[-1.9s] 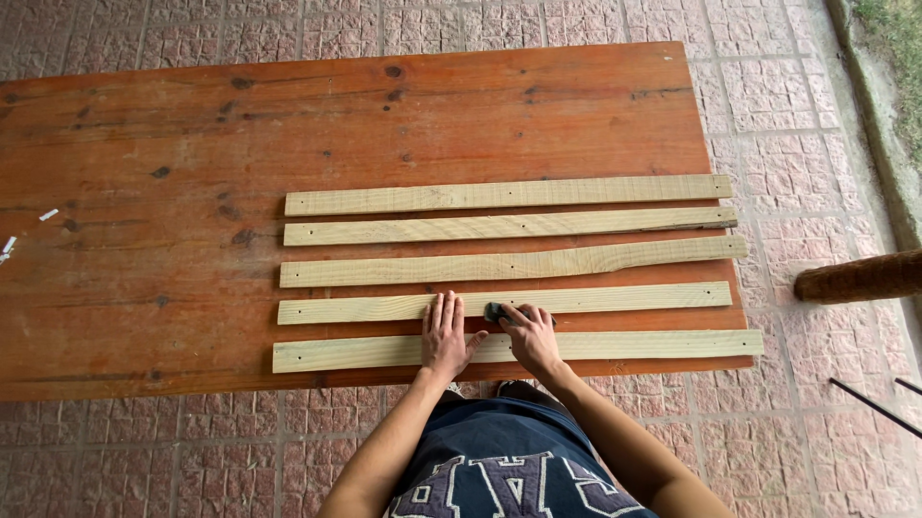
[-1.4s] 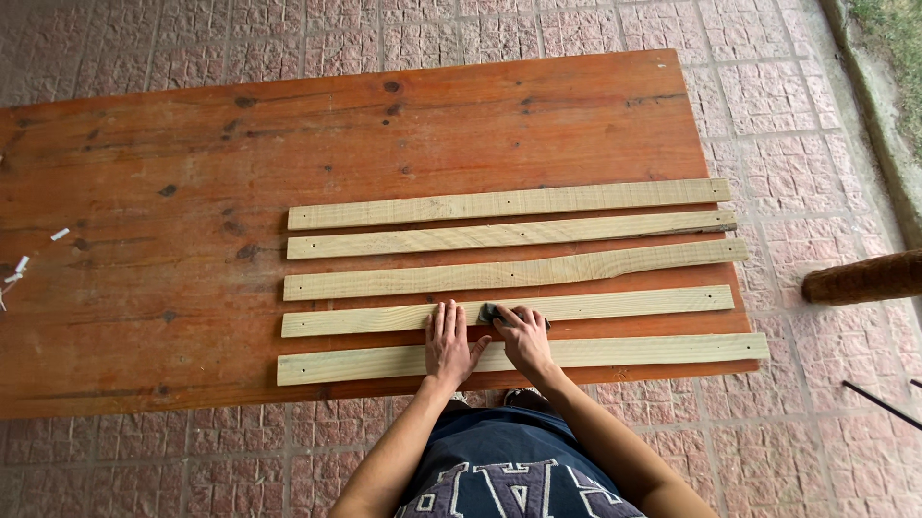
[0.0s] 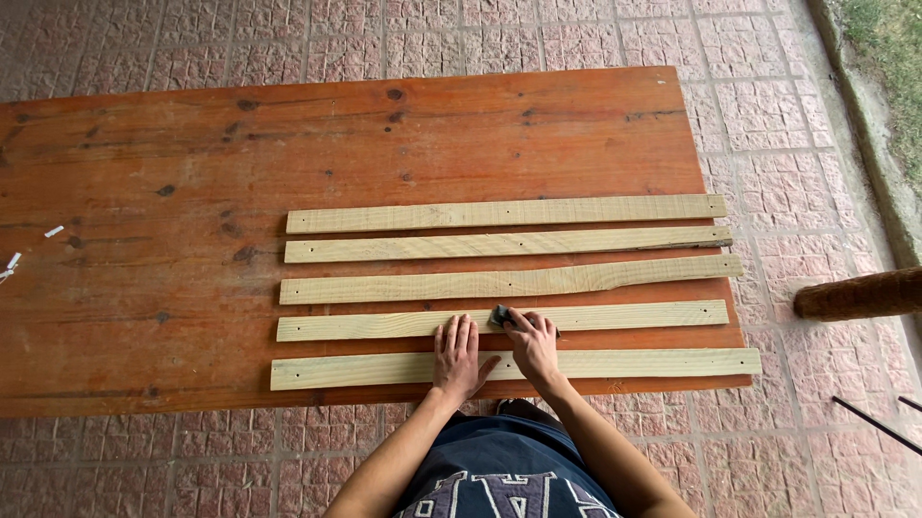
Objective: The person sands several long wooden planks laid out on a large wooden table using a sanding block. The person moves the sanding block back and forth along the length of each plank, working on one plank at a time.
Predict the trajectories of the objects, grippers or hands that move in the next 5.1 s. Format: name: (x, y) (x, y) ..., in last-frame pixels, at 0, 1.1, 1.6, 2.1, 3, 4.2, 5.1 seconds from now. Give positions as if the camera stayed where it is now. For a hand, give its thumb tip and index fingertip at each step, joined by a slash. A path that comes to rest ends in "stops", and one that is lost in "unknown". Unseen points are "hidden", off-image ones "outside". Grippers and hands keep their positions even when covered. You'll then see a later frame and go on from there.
dark sanding block: (507, 318) (526, 328) (520, 333) (522, 318) (513, 323) (541, 328) (541, 319)
left hand: (503, 359)/(475, 323) (513, 369)/(489, 330) (514, 363)/(491, 329) (514, 362)/(491, 328) (513, 364)/(491, 328) (520, 364)/(501, 328) (531, 354)/(507, 324)
right hand: (517, 338)/(505, 328) (539, 347)/(525, 336) (532, 354)/(517, 343) (530, 339)/(517, 327) (522, 342)/(510, 331) (550, 348)/(538, 337) (551, 338)/(539, 328)

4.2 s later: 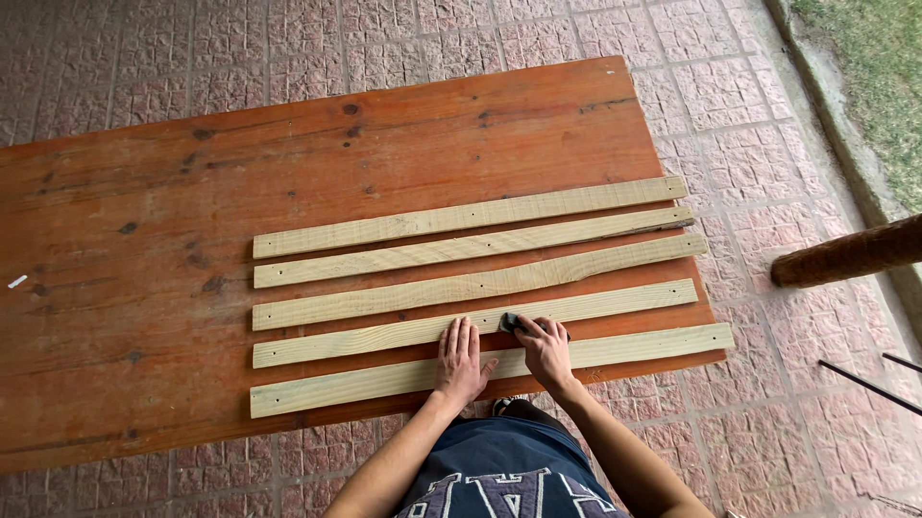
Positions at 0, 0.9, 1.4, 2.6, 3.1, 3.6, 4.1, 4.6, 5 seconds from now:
dark sanding block: (516, 324) (516, 314) (538, 313) (525, 323) (523, 317) (548, 307) (556, 308) (566, 308) (558, 315)
left hand: (498, 361)/(476, 327) (507, 350)/(481, 323) (520, 351)/(497, 326) (521, 352)/(497, 319) (534, 351)/(508, 315) (535, 347)/(513, 318) (539, 346)/(513, 318) (552, 348)/(529, 320) (555, 342)/(530, 319)
right hand: (527, 342)/(514, 333) (527, 332)/(514, 323) (553, 333)/(539, 323) (539, 340)/(526, 333) (538, 334)/(523, 326) (561, 326)/(547, 316) (571, 324)/(557, 318) (583, 329)/(567, 318) (574, 334)/(558, 324)

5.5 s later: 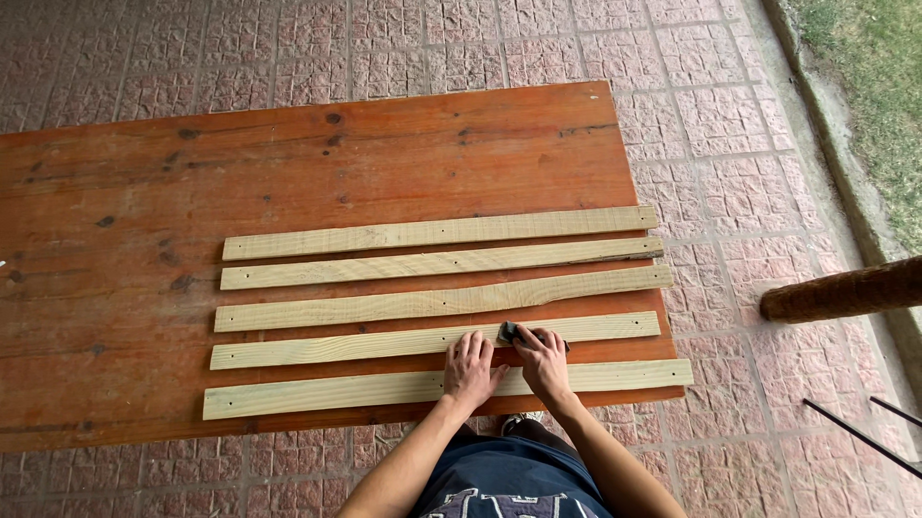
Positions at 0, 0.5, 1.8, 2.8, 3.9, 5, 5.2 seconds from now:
dark sanding block: (516, 334) (523, 325) (532, 333) (558, 329) (551, 331) (581, 320) (568, 326)
left hand: (508, 366)/(488, 342) (522, 368)/(497, 336) (535, 370)/(517, 330) (542, 366)/(518, 328) (537, 344)/(525, 321) (545, 347)/(528, 323) (547, 346)/(528, 323)
right hand: (528, 356)/(515, 343) (535, 348)/(522, 334) (542, 354)/(531, 343) (571, 350)/(558, 337) (563, 350)/(550, 340) (595, 343)/(581, 329) (582, 347)/(568, 334)

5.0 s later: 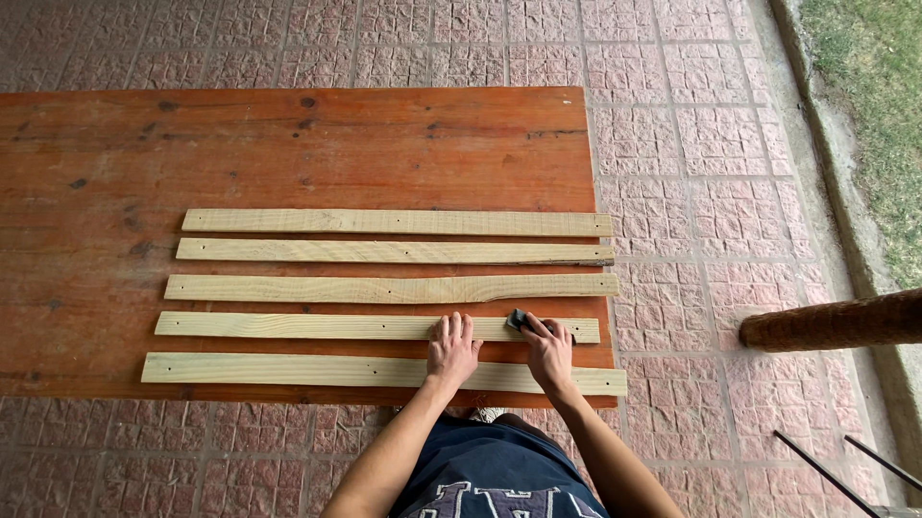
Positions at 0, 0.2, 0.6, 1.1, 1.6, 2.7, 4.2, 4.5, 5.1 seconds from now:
dark sanding block: (523, 321) (509, 326) (526, 325) (519, 333) (525, 331) (561, 325) (568, 336) (582, 324) (581, 331)
left hand: (481, 343)/(467, 318) (483, 343)/(467, 318) (482, 344)/(467, 319) (478, 343)/(468, 317) (507, 354)/(502, 328) (518, 347)/(514, 321) (543, 355)/(531, 335) (543, 354)/(531, 334) (549, 360)/(532, 334)
right hand: (533, 345)/(522, 330) (520, 348)/(508, 334) (536, 346)/(526, 333) (528, 358)/(517, 340) (534, 351)/(524, 340) (570, 345)/(558, 336) (580, 354)/(567, 345) (596, 345)/(582, 333) (588, 350)/(580, 340)

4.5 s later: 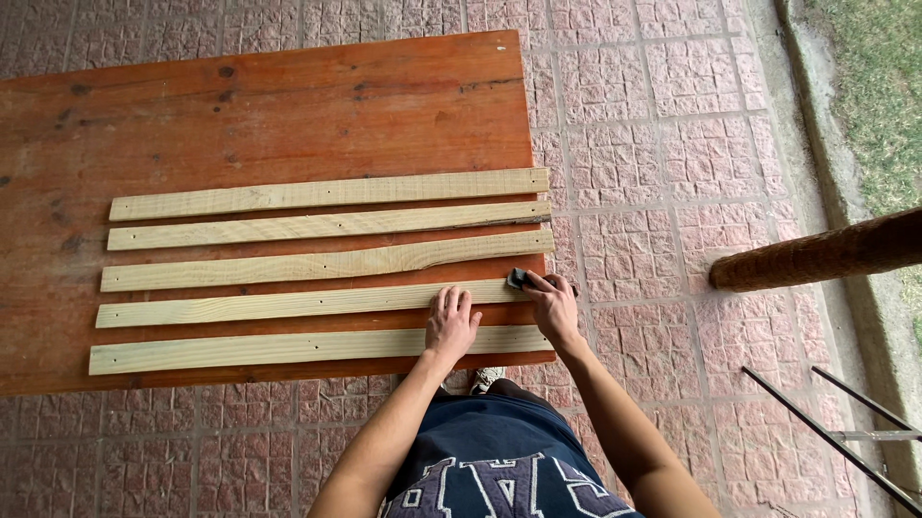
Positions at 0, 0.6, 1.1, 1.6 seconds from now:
dark sanding block: (523, 281) (520, 288) (469, 290) (345, 314)
left hand: (480, 314)/(467, 295) (484, 319)/(466, 295) (425, 321)/(408, 301) (295, 337)/(282, 318)
right hand: (537, 300)/(524, 289) (528, 306)/(519, 296) (476, 307)/(468, 300) (353, 331)/(347, 322)

